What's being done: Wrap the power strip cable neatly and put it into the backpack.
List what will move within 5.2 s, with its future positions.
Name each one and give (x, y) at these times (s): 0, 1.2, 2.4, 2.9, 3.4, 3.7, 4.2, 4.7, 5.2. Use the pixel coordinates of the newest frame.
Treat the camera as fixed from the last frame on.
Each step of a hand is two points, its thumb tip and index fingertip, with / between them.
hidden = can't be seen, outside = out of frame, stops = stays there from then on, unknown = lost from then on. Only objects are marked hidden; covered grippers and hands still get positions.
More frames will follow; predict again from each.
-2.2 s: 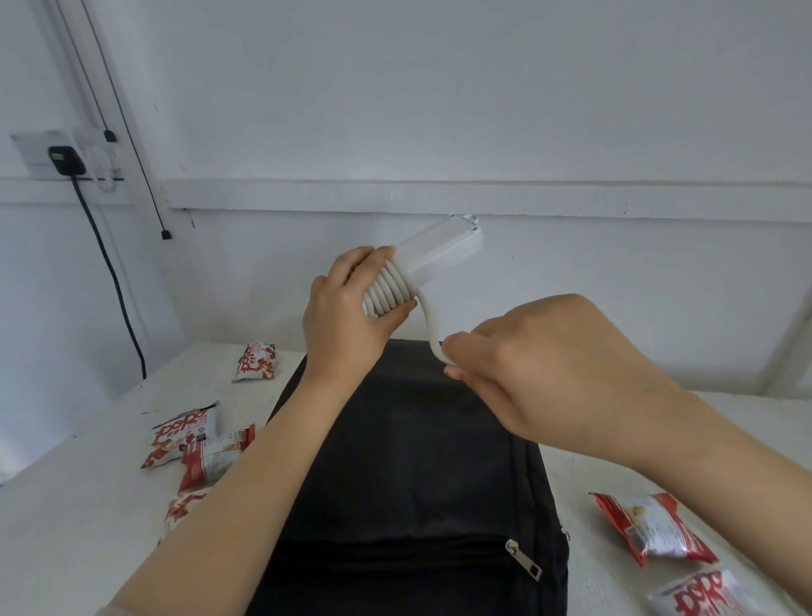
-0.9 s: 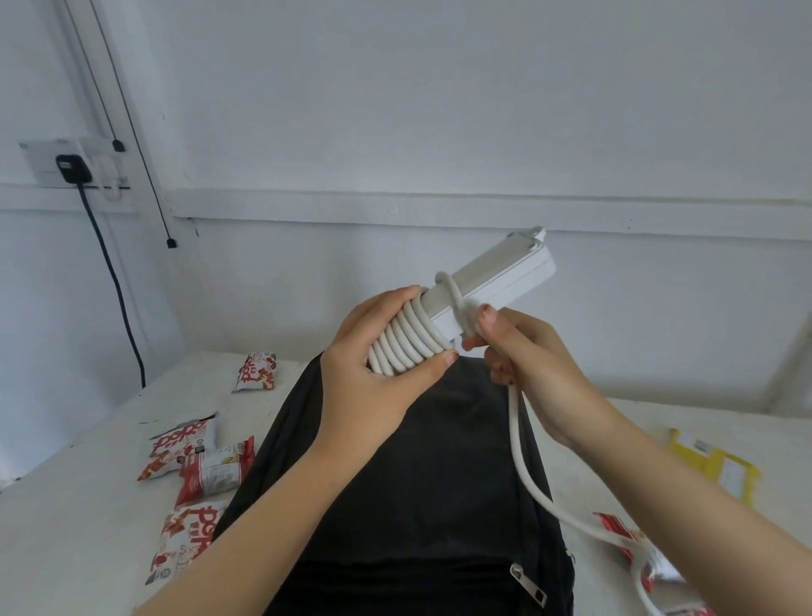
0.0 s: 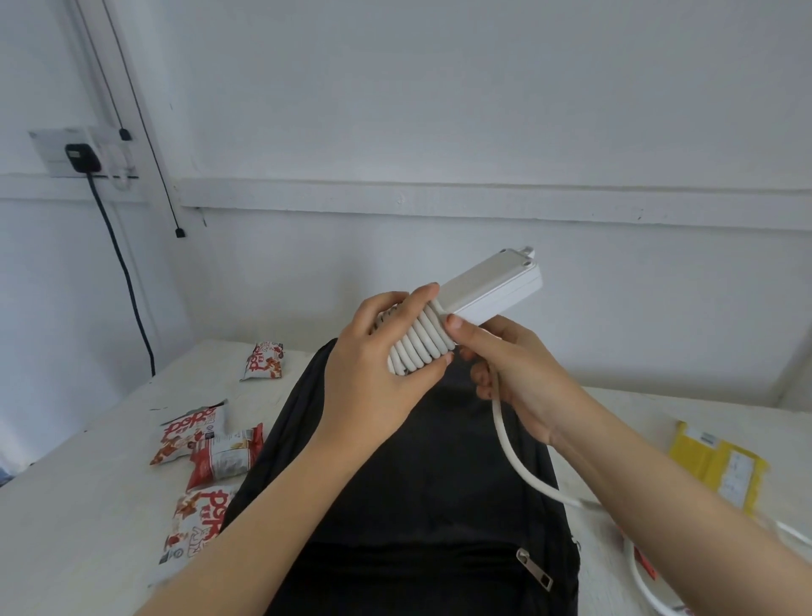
white power strip with cable: (454, 311) (416, 281) (398, 290) (451, 336) (510, 306) (470, 311) (459, 315) (417, 296) (444, 326)
left hand: (452, 353)/(427, 283) (411, 317)/(394, 257) (408, 324)/(377, 272) (458, 358)/(443, 304) (481, 365)/(461, 286) (461, 361)/(450, 294) (457, 363)/(437, 300) (410, 340)/(399, 281) (427, 363)/(429, 295)
right hand: (447, 312)/(443, 320) (508, 337)/(520, 351) (487, 354)/(489, 370) (460, 302)/(458, 326) (504, 239)/(507, 267) (501, 331)/(496, 337) (480, 369)/(464, 328) (478, 387)/(509, 401) (474, 382)/(506, 399)

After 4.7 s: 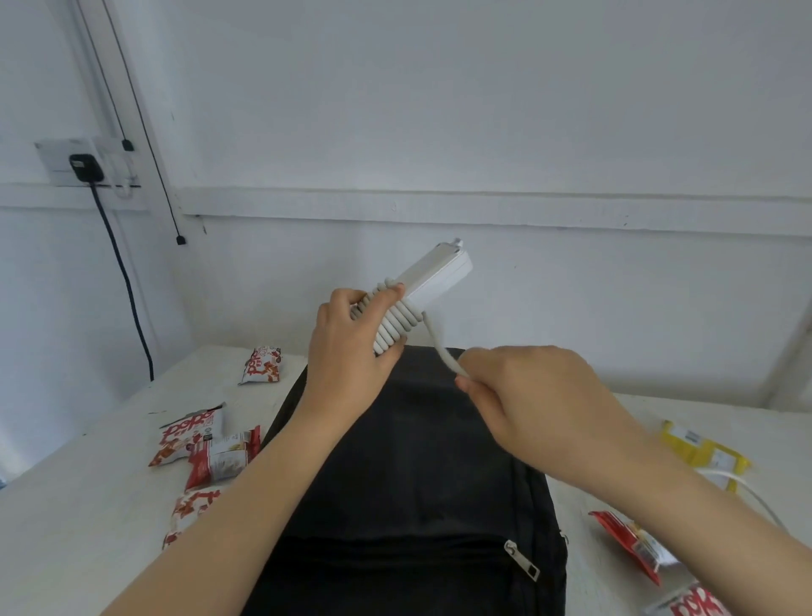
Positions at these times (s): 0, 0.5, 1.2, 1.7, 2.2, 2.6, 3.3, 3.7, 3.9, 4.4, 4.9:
white power strip with cable: (409, 298) (434, 326) (487, 349) (458, 330) (445, 330) (408, 303) (405, 327) (466, 360) (481, 358) (453, 332) (458, 350)
left hand: (403, 341)/(392, 285) (419, 363)/(420, 297) (450, 387)/(441, 339) (448, 375)/(414, 309) (444, 374)/(429, 309) (406, 347)/(384, 283) (408, 356)/(395, 299) (442, 394)/(435, 317) (450, 405)/(439, 334) (447, 384)/(393, 308) (458, 396)/(449, 324)
right hand: (466, 384)/(494, 396) (461, 377)/(491, 394) (493, 308)/(488, 292) (475, 331)/(458, 330) (454, 337)/(455, 321) (463, 386)/(458, 388) (462, 388)/(499, 400) (458, 281)/(453, 277) (478, 271)/(466, 263) (502, 337)/(477, 331) (466, 348)/(463, 324)

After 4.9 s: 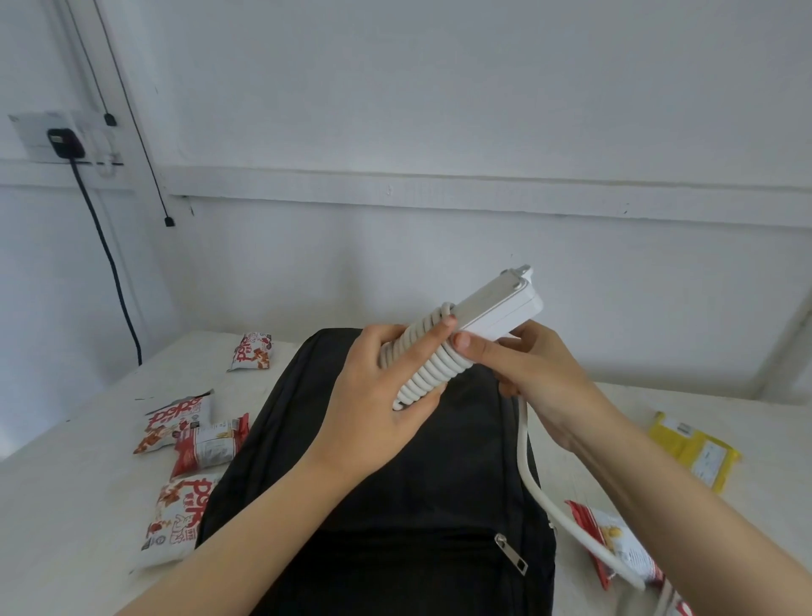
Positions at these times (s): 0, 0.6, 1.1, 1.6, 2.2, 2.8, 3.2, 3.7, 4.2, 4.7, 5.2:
white power strip with cable: (450, 339) (397, 300) (393, 301) (422, 333) (454, 360) (409, 316) (428, 329) (425, 335) (408, 332) (387, 317) (409, 293)
left hand: (449, 387)/(441, 312) (395, 344)/(383, 277) (387, 340)/(379, 275) (406, 363)/(418, 300) (437, 408)/(424, 331) (413, 362)/(382, 291) (431, 373)/(412, 303) (425, 381)/(413, 304) (414, 376)/(397, 300) (388, 361)/(378, 286) (410, 336)/(402, 262)
right hand: (459, 338)/(457, 312) (461, 400)/(448, 368) (457, 375)/(489, 397) (463, 295)/(464, 306) (448, 303)/(462, 297) (475, 335)/(445, 289) (469, 326)/(448, 357) (448, 313)/(441, 311) (433, 337)/(426, 317) (460, 360)/(483, 386) (466, 353)/(476, 377)

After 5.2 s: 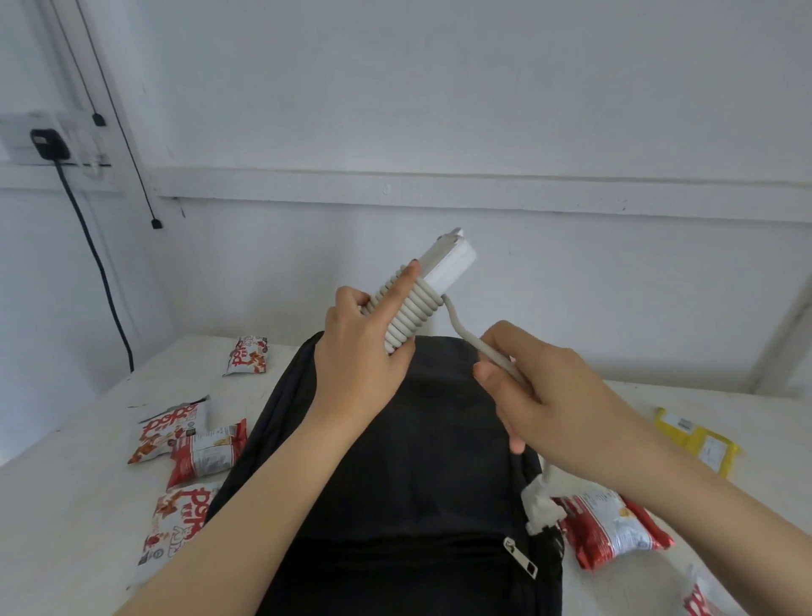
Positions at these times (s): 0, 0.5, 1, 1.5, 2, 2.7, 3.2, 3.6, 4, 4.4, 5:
white power strip with cable: (412, 295) (449, 348) (511, 369) (471, 354) (456, 355) (422, 343) (438, 359) (466, 387) (505, 407) (483, 398) (468, 409)
left hand: (412, 338)/(403, 263) (427, 377)/(423, 280) (466, 411)/(458, 326) (467, 401)/(450, 312) (452, 400)/(452, 320) (416, 387)/(421, 308) (434, 385)/(449, 318) (448, 413)/(472, 346) (486, 458)/(501, 355) (468, 440)/(474, 352) (463, 450)/(426, 319)
right hand: (473, 357)/(484, 381) (493, 346)/(505, 368) (502, 283)/(502, 281) (507, 358)/(489, 342) (484, 346)/(473, 324) (477, 399)/(488, 397) (499, 383)/(517, 406) (481, 375)/(459, 361) (496, 306)/(480, 306) (561, 291)/(480, 327) (490, 382)/(530, 278)

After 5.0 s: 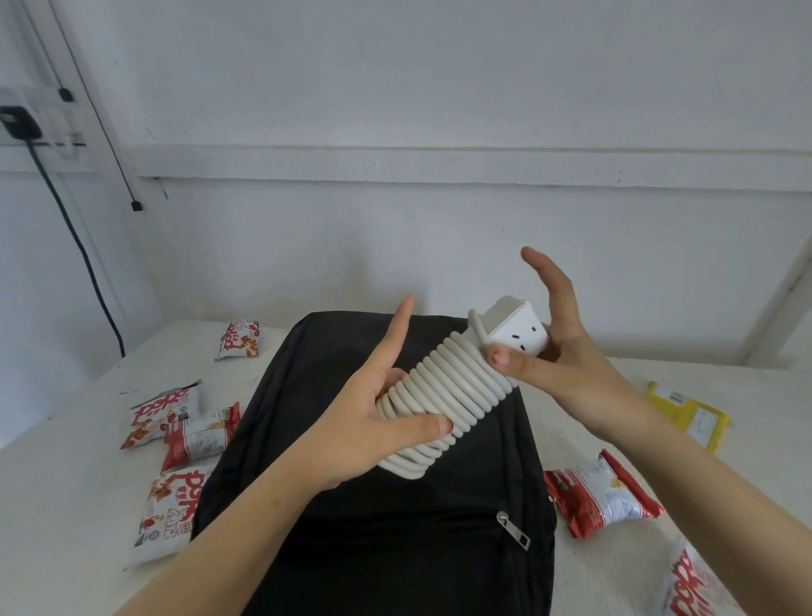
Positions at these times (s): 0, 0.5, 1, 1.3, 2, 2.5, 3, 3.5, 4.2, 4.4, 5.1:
white power strip with cable: (459, 385) (469, 403) (468, 430) (460, 442) (436, 456) (465, 393) (444, 441) (389, 611) outside outside (268, 530)
black backpack: (384, 485) (384, 485) (384, 485) (384, 485) (384, 485) (384, 485) (384, 485) (301, 540) (323, 514) (325, 507) (342, 503)
left hand: (454, 425)/(415, 294) (454, 437)/(427, 301) (444, 453)/(429, 316) (429, 451)/(421, 325) (402, 408)/(427, 374) (364, 454)/(378, 407) outside/(357, 543) (299, 506)/(280, 464) (307, 480)/(324, 394) (305, 416)/(325, 328) (304, 410)/(327, 316)
right hand: (481, 357)/(521, 250) (501, 373)/(478, 302) (503, 395)/(474, 318) (513, 505)/(457, 376) (474, 519)/(452, 403) (514, 454)/(462, 412) (465, 507)/(470, 438) outside/(520, 556) outside outside/(424, 588) (280, 587)/(309, 476)

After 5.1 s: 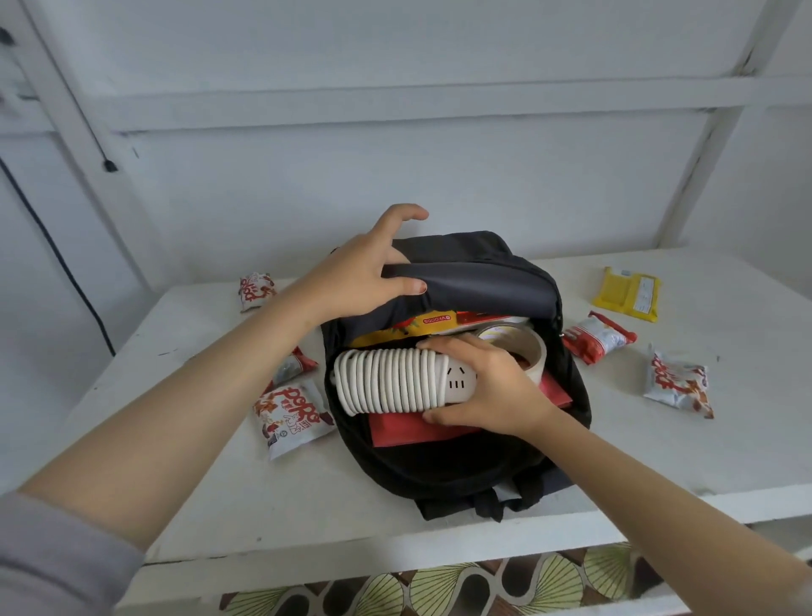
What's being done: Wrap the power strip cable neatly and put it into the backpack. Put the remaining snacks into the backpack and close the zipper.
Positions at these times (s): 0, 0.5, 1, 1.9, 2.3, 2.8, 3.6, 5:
red and silver snack packet: (598, 337) (598, 337) (598, 337) (598, 337) (598, 337) (615, 335) (511, 363) (490, 414)
white snack packet with red lettering: (679, 384) (679, 384) (679, 384) (679, 384) (679, 384) (699, 365) (585, 324) (527, 347)
left hand: (428, 283)/(431, 211) (420, 288)/(416, 216) (420, 306)/(414, 227) (452, 434)/(457, 396) (604, 334)/(614, 308) (625, 350)/(592, 306) (515, 387)/(517, 334) (459, 296)/(460, 279)
right hand: (424, 416)/(420, 344) (430, 410)/(422, 346) (455, 381)/(476, 341) (531, 433)/(522, 400) (636, 382)/(662, 352) (683, 371)/(703, 356) (600, 356)/(593, 321) (556, 379)/(549, 337)

